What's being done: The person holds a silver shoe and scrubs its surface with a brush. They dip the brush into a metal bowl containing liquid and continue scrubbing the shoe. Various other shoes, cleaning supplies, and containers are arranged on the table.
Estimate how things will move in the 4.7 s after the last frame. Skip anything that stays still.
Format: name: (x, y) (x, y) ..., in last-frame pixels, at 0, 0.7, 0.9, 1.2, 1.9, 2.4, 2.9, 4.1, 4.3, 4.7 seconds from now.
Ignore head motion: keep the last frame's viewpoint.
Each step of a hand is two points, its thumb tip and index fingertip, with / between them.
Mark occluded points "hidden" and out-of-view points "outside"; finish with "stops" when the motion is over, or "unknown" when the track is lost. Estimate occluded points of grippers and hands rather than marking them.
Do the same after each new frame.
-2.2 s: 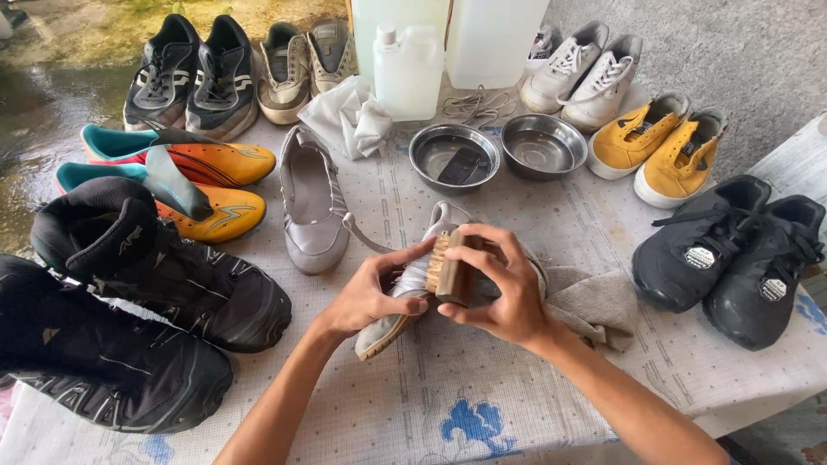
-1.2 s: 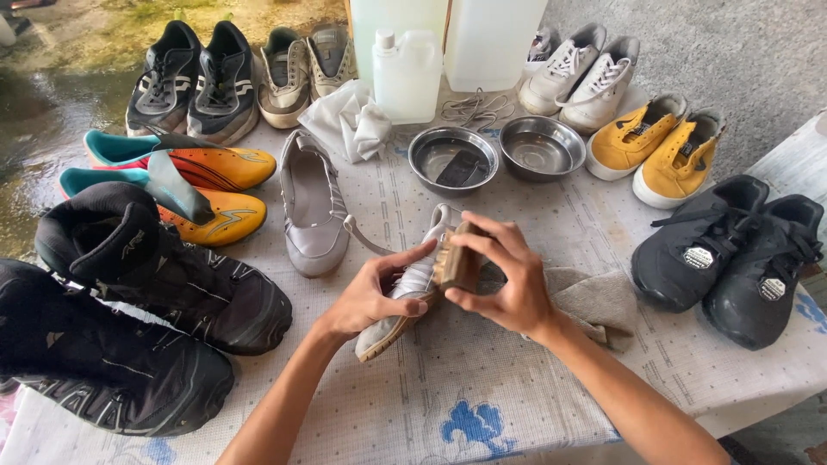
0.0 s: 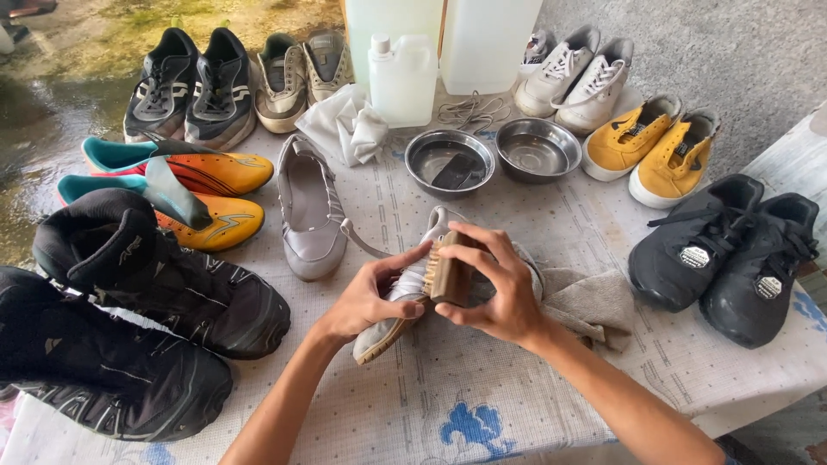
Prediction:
wooden scrub brush: (448, 269) (469, 242) (483, 233) (450, 267) (480, 231) (469, 240) (461, 246) (468, 238) (491, 221) (487, 222)
right hand: (434, 305)/(444, 251) (450, 267)/(468, 226) (457, 256)/(481, 216) (440, 298)/(451, 248) (461, 248)/(481, 211) (455, 264)/(466, 223) (449, 270)/(459, 224) (450, 264)/(465, 220) (465, 242)/(490, 202) (465, 241)/(487, 204)

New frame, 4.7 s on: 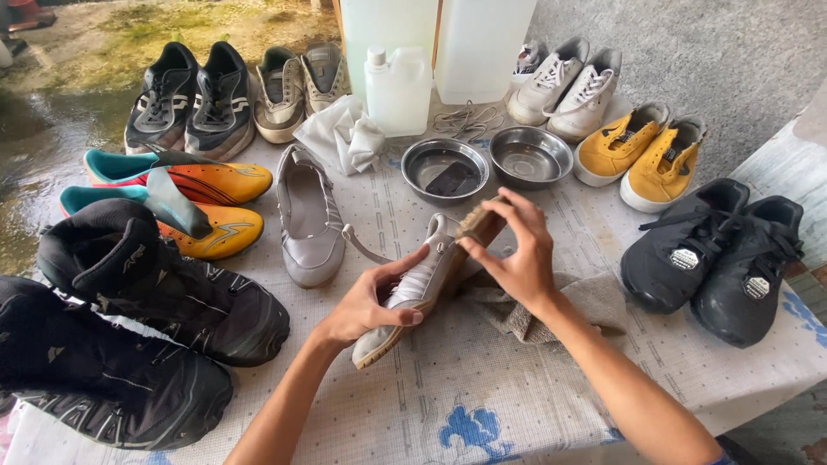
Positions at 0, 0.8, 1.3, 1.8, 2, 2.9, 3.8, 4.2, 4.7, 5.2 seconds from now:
wooden scrub brush: (482, 226) (475, 231) (487, 224) (492, 222) (449, 262) (480, 232) (444, 280) (465, 254) (480, 234) (478, 231)
right hand: (461, 245)/(483, 209) (456, 255)/(475, 214) (464, 247)/(486, 208) (468, 238)/(493, 201) (432, 294)/(446, 244) (458, 258)/(479, 218) (426, 315)/(440, 262) (444, 282)/(462, 237) (456, 255)/(479, 216) (456, 259)/(476, 216)

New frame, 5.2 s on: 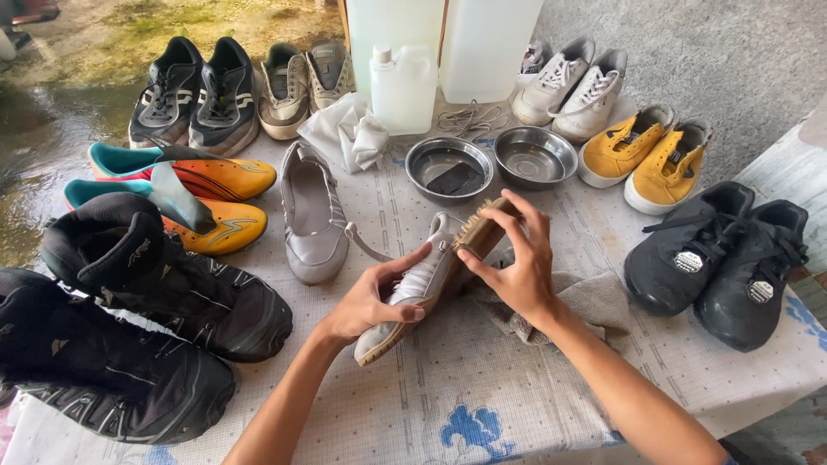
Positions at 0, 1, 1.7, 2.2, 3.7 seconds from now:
wooden scrub brush: (483, 230) (463, 254) (481, 234) (470, 247) (452, 262)
right hand: (460, 258)/(481, 215) (446, 285)/(463, 237) (460, 264)/(479, 220) (453, 276)/(472, 232) (435, 291)/(451, 244)

